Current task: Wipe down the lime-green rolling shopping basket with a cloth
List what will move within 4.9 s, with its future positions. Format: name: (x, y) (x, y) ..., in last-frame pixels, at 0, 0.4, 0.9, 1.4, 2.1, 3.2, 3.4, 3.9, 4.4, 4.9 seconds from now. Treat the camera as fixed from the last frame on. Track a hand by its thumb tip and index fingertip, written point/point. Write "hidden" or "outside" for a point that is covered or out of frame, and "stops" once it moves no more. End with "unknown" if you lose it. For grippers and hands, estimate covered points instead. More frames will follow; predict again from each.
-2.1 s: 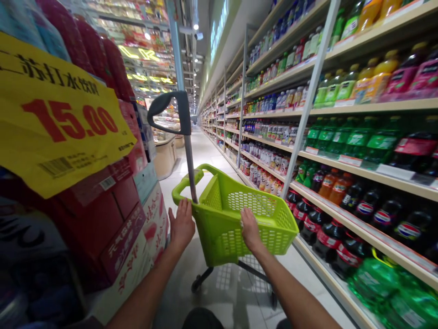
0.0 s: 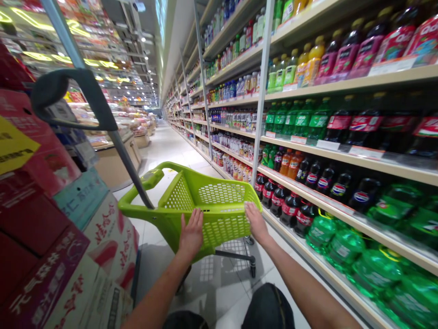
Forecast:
lime-green rolling shopping basket: (196, 207) (195, 209) (195, 213) (194, 219) (195, 216) (197, 213) stops
small whitish cloth: (248, 206) (225, 208) (215, 207) (101, 135) (148, 211) (186, 213) (197, 234) (216, 224) (229, 216) (242, 214)
left hand: (198, 229)/(204, 213) (190, 230)/(196, 213) (160, 224)/(161, 204) (134, 230)/(141, 207) (133, 232)/(141, 208) (167, 244)/(175, 221) (173, 246)/(179, 223) (199, 242)/(204, 221) (213, 241)/(218, 223) (224, 241)/(230, 224)
right hand: (252, 217)/(244, 208) (233, 220)/(222, 211) (217, 221)/(208, 208) (114, 164)/(92, 156) (156, 222)/(143, 219) (189, 230)/(179, 226) (198, 244)/(189, 239) (218, 235)/(210, 230) (234, 231)/(225, 224) (245, 231)/(236, 224)

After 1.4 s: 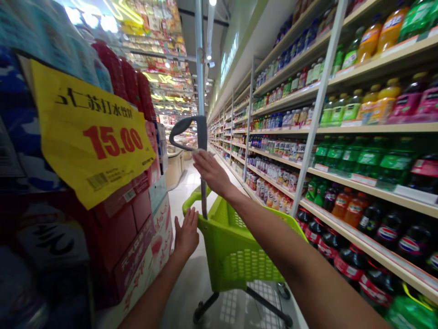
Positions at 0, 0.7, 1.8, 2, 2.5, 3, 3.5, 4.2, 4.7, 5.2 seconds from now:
lime-green rolling shopping basket: (240, 238) (241, 235) (242, 232) (243, 232) stops
small whitish cloth: (198, 154) (206, 217) (232, 229) (238, 255) (258, 251) (274, 247) (288, 248) (306, 260) (302, 255) (280, 243)
left hand: (191, 231)/(198, 212) (190, 233)/(198, 213) (214, 254)/(222, 234) (218, 259)/(225, 237) (241, 264)/(247, 243) (255, 269)/(261, 250) (266, 274)/(273, 256) (278, 279)/(285, 261) (269, 276)/(276, 258) (258, 273)/(265, 255)
right hand: (199, 175)/(189, 167) (210, 230)/(201, 224) (233, 248)/(225, 240) (238, 266)/(230, 258) (260, 265)/(252, 255) (278, 266)/(268, 254) (291, 271)/(280, 259) (311, 276)/(300, 262) (307, 272)/(299, 256) (285, 264)/(276, 251)

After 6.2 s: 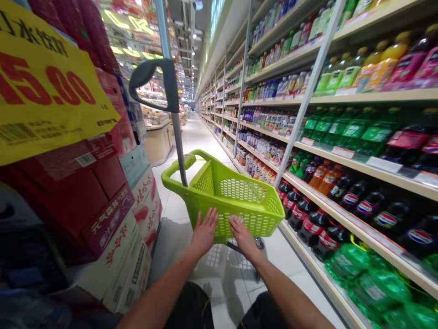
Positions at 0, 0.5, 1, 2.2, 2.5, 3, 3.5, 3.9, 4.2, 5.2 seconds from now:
lime-green rolling shopping basket: (222, 198) (220, 199) (220, 198) (219, 200) (220, 199) (222, 197) (225, 200) (225, 200) (227, 203) (233, 205)
small whitish cloth: (233, 220) (218, 216) (198, 200) (225, 195) (222, 198) (253, 203) (244, 201) (183, 145) (192, 160) (210, 190)
left hand: (211, 228)/(218, 214) (202, 229)/(207, 213) (183, 227)/(188, 209) (185, 209)/(190, 191) (206, 209)/(212, 196) (226, 215)/(233, 204) (245, 204)/(243, 196) (186, 151)/(180, 135) (190, 169)/(200, 166) (207, 195)/(216, 190)
right hand: (233, 227)/(225, 220) (219, 224)/(211, 216) (200, 215)/(193, 207) (225, 203)/(218, 195) (225, 209)/(217, 200) (253, 214)/(246, 209) (248, 207)/(244, 195) (228, 199)/(227, 185) (238, 214)/(232, 204) (248, 211)/(243, 209)

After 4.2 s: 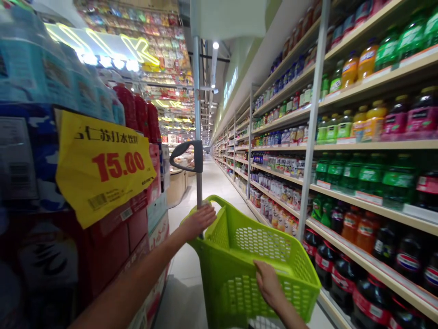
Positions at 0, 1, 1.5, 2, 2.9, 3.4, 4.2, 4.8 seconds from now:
lime-green rolling shopping basket: (246, 260) (254, 263) (256, 264) (262, 263) (247, 250) (238, 252) (235, 255) (243, 253)
small whitish cloth: (211, 209) (228, 242) (234, 249) (205, 225) (223, 253) (230, 258) (207, 231) (223, 233)
left hand: (210, 219)/(218, 216) (225, 249)/(234, 243) (237, 267)/(246, 259) (199, 233)/(207, 226) (214, 262)/(226, 254) (226, 262)/(236, 255) (208, 236)/(217, 228) (214, 243)/(223, 232)
right hand: (261, 276)/(253, 261) (272, 273)/(266, 270) (275, 275)/(268, 270) (276, 269)/(270, 269) (246, 264)/(240, 254) (245, 282)/(239, 263) (269, 260)/(264, 253) (276, 255)/(271, 249)

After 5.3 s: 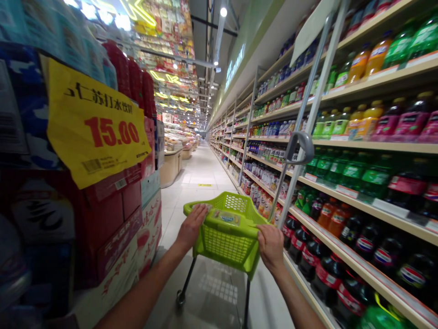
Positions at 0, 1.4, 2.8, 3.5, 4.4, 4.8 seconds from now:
small whitish cloth: (205, 209) (214, 211) (220, 210) (237, 222) (269, 232) (249, 226)
left hand: (196, 219)/(206, 208) (212, 222)/(221, 211) (215, 223)/(224, 211) (226, 233)/(229, 215) (236, 235)/(237, 217) (239, 236)/(239, 217)
right hand: (260, 232)/(256, 228) (263, 233)/(259, 222) (266, 236)/(267, 220) (243, 233)/(236, 222) (283, 225)/(281, 216) (246, 235)/(250, 218)

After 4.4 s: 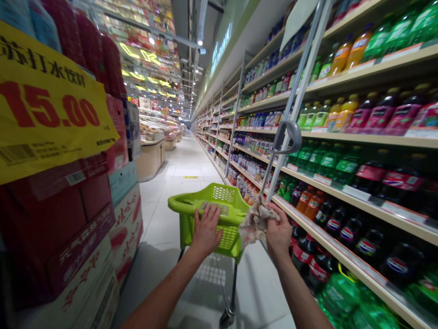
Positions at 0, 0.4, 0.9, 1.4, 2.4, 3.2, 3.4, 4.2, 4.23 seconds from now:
lime-green rolling shopping basket: (214, 218) (215, 219) (216, 219) (219, 219) (219, 218) (224, 219) (222, 219) stops
small whitish cloth: (254, 223) (234, 218) (233, 220) (224, 214) (257, 211) (242, 209) (233, 212) (241, 210) (235, 212)
left hand: (220, 228)/(222, 209) (224, 229)/(224, 210) (222, 229)/(221, 209) (211, 228)/(216, 208) (201, 228)/(204, 209) (203, 231)/(208, 213) (204, 232)/(206, 213) (201, 227)/(202, 214) (201, 226)/(201, 214)
right hand: (267, 216)/(265, 206) (231, 227)/(235, 210) (242, 229)/(234, 222) (232, 224)/(223, 215) (256, 221)/(251, 209) (244, 219)/(239, 207) (238, 221)/(232, 210) (246, 219)/(240, 207) (243, 219)/(238, 208)

